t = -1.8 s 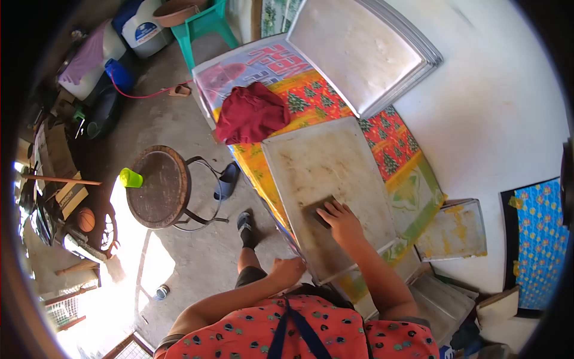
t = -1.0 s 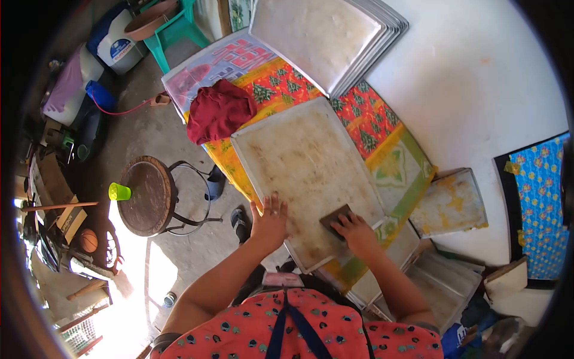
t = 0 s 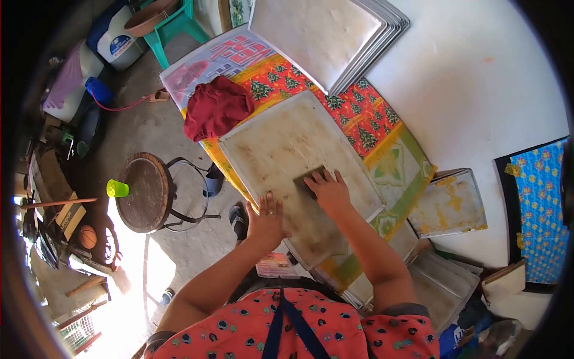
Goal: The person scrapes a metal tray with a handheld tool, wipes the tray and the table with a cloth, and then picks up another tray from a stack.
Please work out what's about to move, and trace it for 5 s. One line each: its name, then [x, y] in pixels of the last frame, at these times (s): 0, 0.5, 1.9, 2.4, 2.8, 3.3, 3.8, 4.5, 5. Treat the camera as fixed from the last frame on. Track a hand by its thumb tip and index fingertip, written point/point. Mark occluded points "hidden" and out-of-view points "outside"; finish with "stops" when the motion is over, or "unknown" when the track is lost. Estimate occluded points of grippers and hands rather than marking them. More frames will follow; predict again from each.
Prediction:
dark square scraper: [311, 182] [310, 178] [388, 219] [383, 227] [341, 212] [294, 201] [312, 168] [344, 197] [296, 180]
stained metal baking tray: [301, 172] [300, 174] [314, 203] [314, 196] [308, 188] [307, 181] [304, 186] [301, 190] [303, 184]
left hand: [289, 235]/[278, 202] [289, 237]/[279, 203] [295, 250]/[291, 212] [268, 224]/[273, 188] [262, 219]/[274, 187] [263, 217]/[273, 185] [265, 220]/[273, 187] [268, 220]/[274, 189] [268, 230]/[273, 197]
right hand: [319, 190]/[308, 179] [316, 187]/[307, 175] [390, 221]/[390, 217] [389, 227]/[389, 222] [347, 231]/[345, 212] [288, 209]/[288, 194] [307, 178]/[306, 165] [348, 205]/[348, 195] [291, 190]/[288, 174]

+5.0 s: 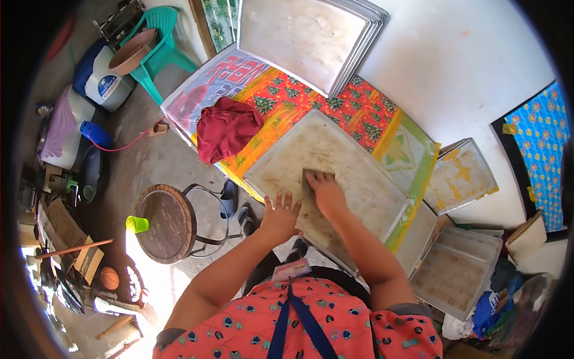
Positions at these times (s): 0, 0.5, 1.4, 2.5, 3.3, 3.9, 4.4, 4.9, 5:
dark square scraper: [317, 181] [323, 175] [342, 190] [333, 185] stops
right hand: [315, 192]/[309, 177] [318, 192]/[310, 177] [344, 182]/[344, 180] [336, 176]/[337, 175] stops

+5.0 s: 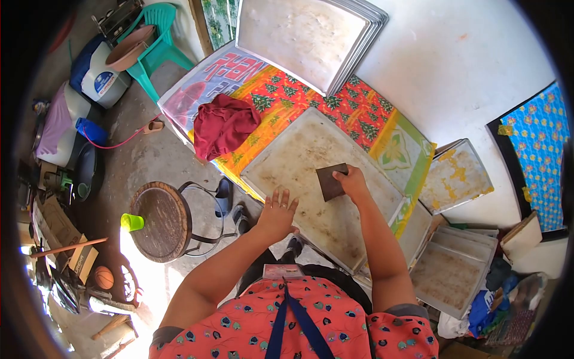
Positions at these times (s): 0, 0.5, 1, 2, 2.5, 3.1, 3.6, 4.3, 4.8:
dark square scraper: [333, 181] [330, 184] [333, 179] [331, 178] [324, 179] [319, 180] [319, 178] [324, 173] [348, 161]
right hand: [334, 173]/[335, 171] [334, 174]/[336, 172] [333, 172]/[335, 171] [329, 171]/[331, 170] [328, 170]/[330, 169] [323, 171]/[327, 169] [321, 168]/[324, 167] [319, 170]/[324, 167] [347, 153]/[348, 151]

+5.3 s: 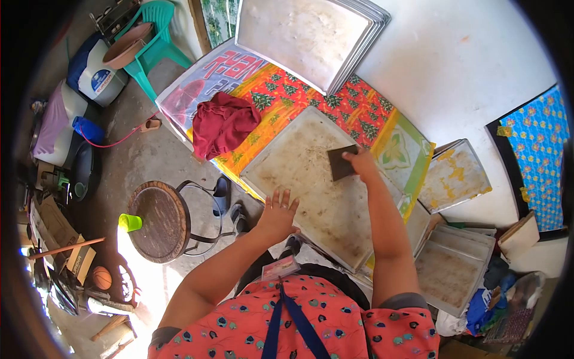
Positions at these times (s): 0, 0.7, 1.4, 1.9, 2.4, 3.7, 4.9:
dark square scraper: [343, 162] [334, 166] [343, 154] [333, 161] [335, 154] [333, 153] [349, 193]
right hand: [340, 155]/[342, 155] [337, 157]/[339, 156] [340, 147]/[343, 146] [334, 149]/[336, 148] [338, 144]/[339, 145] [327, 151]/[330, 148] [354, 183]/[356, 176]

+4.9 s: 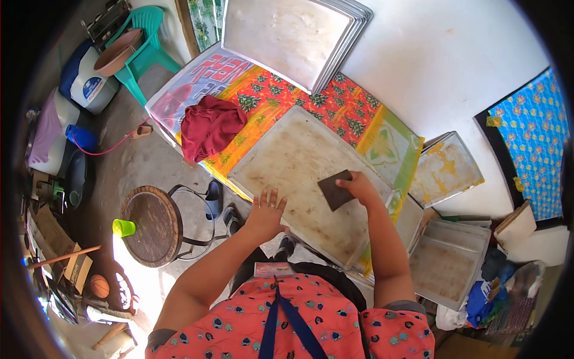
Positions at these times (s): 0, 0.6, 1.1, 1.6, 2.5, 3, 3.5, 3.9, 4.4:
dark square scraper: [337, 189] [344, 187] [343, 189] [355, 186] [348, 192] [349, 190] [347, 192] stops
right hand: [341, 180]/[344, 173] [346, 180]/[346, 177] [344, 181]/[345, 178] [354, 180]/[355, 178] [349, 184]/[349, 182] stops

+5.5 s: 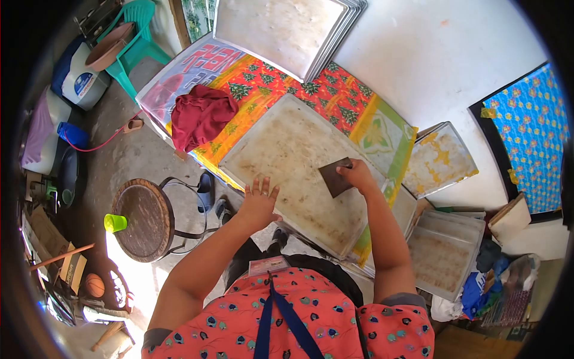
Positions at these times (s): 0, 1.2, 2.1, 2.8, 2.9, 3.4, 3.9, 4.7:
dark square scraper: [336, 177] [331, 182] [336, 176] [328, 181] [323, 184] [327, 196] [328, 196] [323, 204]
right hand: [338, 170]/[339, 168] [333, 174]/[335, 173] [335, 169]/[335, 168] [327, 177]/[328, 174] [327, 176]/[328, 174] [328, 190]/[331, 187] [326, 192]/[330, 190] [325, 197]/[328, 193]

